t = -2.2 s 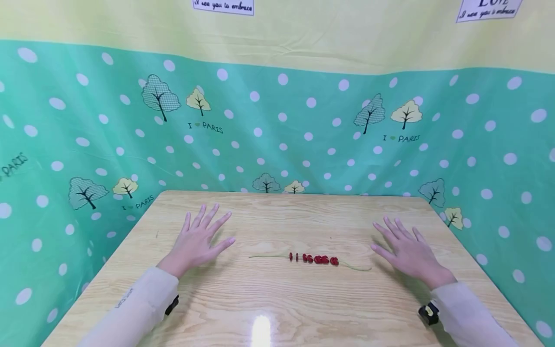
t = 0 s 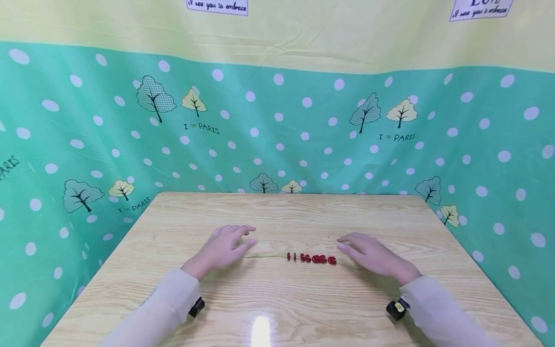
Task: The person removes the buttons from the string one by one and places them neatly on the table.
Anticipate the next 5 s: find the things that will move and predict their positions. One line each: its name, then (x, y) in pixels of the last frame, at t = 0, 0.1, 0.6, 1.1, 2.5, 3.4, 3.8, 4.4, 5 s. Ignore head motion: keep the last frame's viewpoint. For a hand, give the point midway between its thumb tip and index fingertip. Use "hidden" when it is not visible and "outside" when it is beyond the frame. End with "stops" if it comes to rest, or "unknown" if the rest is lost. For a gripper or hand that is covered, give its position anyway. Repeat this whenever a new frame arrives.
red button: (289, 256) (289, 256) (289, 256) (289, 256) (291, 256) (294, 253) (295, 251) (296, 249) (295, 245)
left hand: (251, 236) (253, 237) (260, 240) (265, 244) (277, 251) (281, 252) (281, 253) (285, 252) (290, 247)
right hand: (337, 244) (333, 243) (314, 244) (298, 254) (291, 261) (293, 257) (294, 254) (294, 251) (294, 246)

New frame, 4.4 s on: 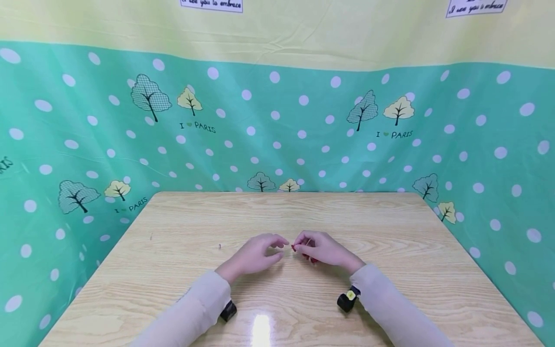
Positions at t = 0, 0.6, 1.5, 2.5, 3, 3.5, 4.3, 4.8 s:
red button: (293, 248) (293, 244) (293, 243) (291, 241) (291, 239) (288, 240) (286, 241) (282, 240)
left hand: (282, 251) (288, 246) (294, 246) (292, 245) (290, 242) (288, 243) (286, 244) (282, 243)

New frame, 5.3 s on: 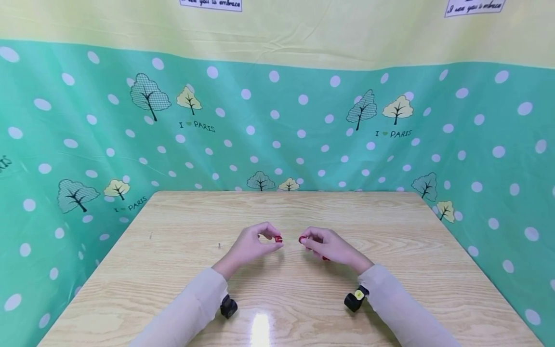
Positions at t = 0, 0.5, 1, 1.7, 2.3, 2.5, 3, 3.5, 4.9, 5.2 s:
red button: (278, 239) (273, 238) (269, 237) (265, 235) (261, 234) (259, 234) (257, 233) (255, 233) (258, 236) (260, 237)
left hand: (277, 242) (273, 242) (268, 240) (264, 238) (260, 238) (258, 237) (256, 237) (253, 236) (256, 239) (258, 241)

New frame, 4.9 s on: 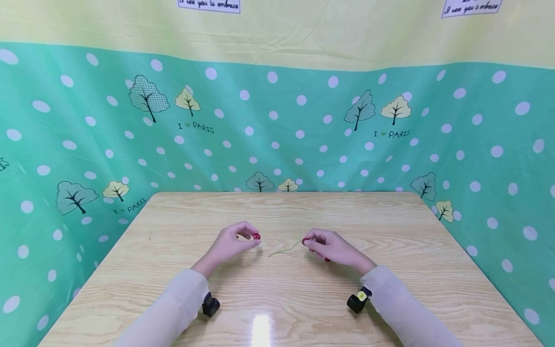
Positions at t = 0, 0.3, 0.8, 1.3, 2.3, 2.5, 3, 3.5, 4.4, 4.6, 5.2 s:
left hand: (255, 240) (257, 242) (259, 243) (259, 244) (259, 247) (259, 247) (259, 247) (259, 246) (264, 240) (268, 240) (282, 243)

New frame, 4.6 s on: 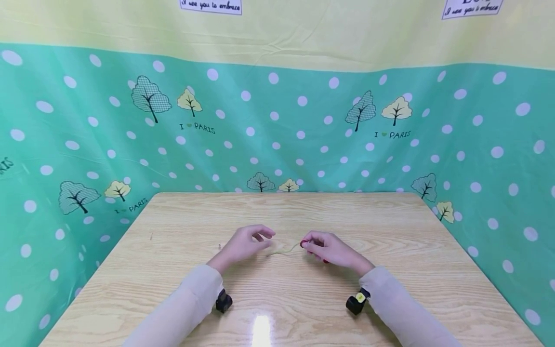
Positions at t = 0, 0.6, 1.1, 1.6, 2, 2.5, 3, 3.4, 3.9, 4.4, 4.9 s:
red button: (304, 244) (302, 244) (300, 245) (298, 246) (298, 246) (298, 246) (296, 242) (294, 240) (290, 237) (289, 236) (284, 236)
left hand: (269, 240) (283, 243) (290, 245) (296, 248) (297, 249) (297, 250) (294, 247) (292, 244) (289, 242) (287, 240) (283, 240)

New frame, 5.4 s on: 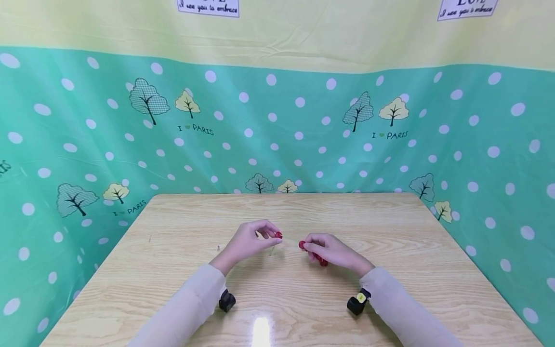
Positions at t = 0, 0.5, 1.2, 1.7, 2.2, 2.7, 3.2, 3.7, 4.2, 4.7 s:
red button: (278, 234) (274, 232) (271, 232) (267, 233) (263, 233) (258, 233) (255, 232) (253, 232) stops
left hand: (277, 239) (273, 238) (270, 237) (265, 235) (260, 236) (256, 236) (252, 235) (250, 235) stops

